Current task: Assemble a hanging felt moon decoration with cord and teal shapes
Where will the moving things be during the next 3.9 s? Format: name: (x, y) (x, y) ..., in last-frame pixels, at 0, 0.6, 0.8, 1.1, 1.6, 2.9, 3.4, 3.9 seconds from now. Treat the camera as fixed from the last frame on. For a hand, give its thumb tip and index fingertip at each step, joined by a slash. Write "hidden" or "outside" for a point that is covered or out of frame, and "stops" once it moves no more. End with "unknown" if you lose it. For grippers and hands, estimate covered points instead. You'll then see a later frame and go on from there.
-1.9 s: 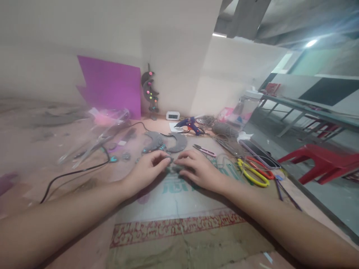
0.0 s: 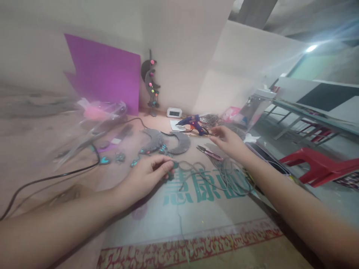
dark blue hot glue gun: (192, 122) (190, 120) (194, 117) (209, 113) (214, 159) (214, 150) (205, 113) (184, 119)
teal and gray felt heart: (174, 164) (174, 164) (175, 164) (175, 164) (173, 162) hidden (152, 192) hidden
left hand: (174, 163)/(173, 172) (174, 162)/(170, 173) (173, 162)/(170, 173) (174, 163)/(171, 171) (172, 160)/(172, 167) (159, 145)/(154, 153) (159, 180)/(152, 181) unknown
right hand: (209, 138)/(209, 131) (189, 128)/(192, 127) (193, 126)/(193, 126) (201, 123)/(198, 124) (209, 166)/(205, 171) (210, 155)/(204, 159) (201, 118)/(201, 123) (185, 123)/(187, 124)

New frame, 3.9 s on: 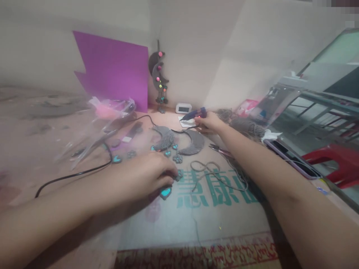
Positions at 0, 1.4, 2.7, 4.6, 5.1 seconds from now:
pink thread snips: (220, 150) (220, 150) (220, 150) (223, 146) (188, 160)
gray cord: (200, 168) (187, 157) (174, 174) (187, 191) (186, 192)
right hand: (196, 120)/(198, 121) (189, 156)/(189, 159) (186, 192)/(183, 194) (220, 147)/(221, 147) (190, 160)/(188, 166)

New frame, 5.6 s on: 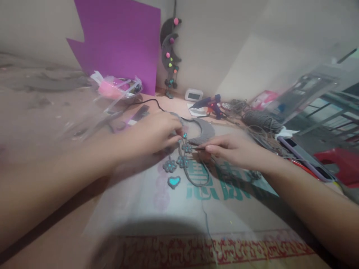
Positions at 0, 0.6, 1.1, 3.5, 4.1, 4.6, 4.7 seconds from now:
dark blue hot glue gun: (209, 105) (209, 105) (209, 105) (209, 105) (209, 103) (229, 87) (235, 83)
pink thread snips: (202, 148) (200, 150) (197, 151) (226, 134) (231, 132) stops
gray cord: (195, 181) (196, 180) (197, 179) (210, 179) stops
teal and gray felt heart: (174, 182) (174, 182) (174, 182) (186, 173) (187, 147) stops
right hand: (201, 149)/(203, 160) (202, 151)/(194, 150) (195, 154)/(189, 155) (221, 137)/(219, 143) (216, 111)/(217, 109) unknown

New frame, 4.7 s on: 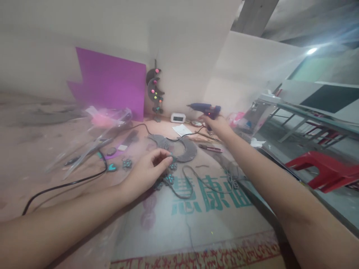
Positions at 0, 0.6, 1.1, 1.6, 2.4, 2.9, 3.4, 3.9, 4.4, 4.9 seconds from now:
dark blue hot glue gun: (205, 110) (215, 157) (212, 161) (211, 161) (211, 162) (211, 162) (211, 162) (210, 163) (213, 121) (191, 125)
right hand: (202, 116)/(202, 116) (207, 165)/(205, 167) (205, 166)/(212, 172) (206, 167)/(214, 173) (204, 169)/(211, 169) (205, 168)/(213, 170) (205, 167)/(214, 170) (203, 168)/(212, 172) (206, 129)/(206, 129) (192, 130)/(193, 130)

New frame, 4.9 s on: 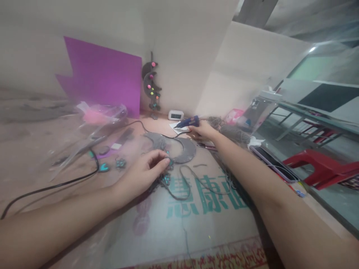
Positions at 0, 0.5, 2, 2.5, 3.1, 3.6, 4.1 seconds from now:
gray cord: (185, 191) (185, 191) (181, 196) stops
teal and gray felt heart: (170, 164) (171, 165) (177, 169) stops
left hand: (171, 159)/(168, 165) (171, 161)/(169, 166) (173, 167)/(172, 169) (173, 168)/(171, 170) (173, 167)/(171, 170) (174, 170)/(173, 173) (173, 167)/(171, 170)
right hand: (190, 128)/(191, 128) (202, 146)/(201, 146) (184, 168)/(182, 169) (183, 169)/(182, 170) (181, 170)/(181, 171) (180, 170)/(181, 170) (184, 170)/(184, 161)

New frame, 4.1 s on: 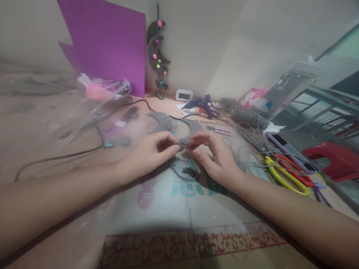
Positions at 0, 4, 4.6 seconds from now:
teal and gray felt heart: (183, 148) (181, 156) (179, 154)
left hand: (180, 147)/(177, 150) (181, 146)/(182, 141) (182, 158)/(177, 152)
right hand: (192, 150)/(192, 141) (243, 122)/(224, 115) (202, 142)/(195, 137)

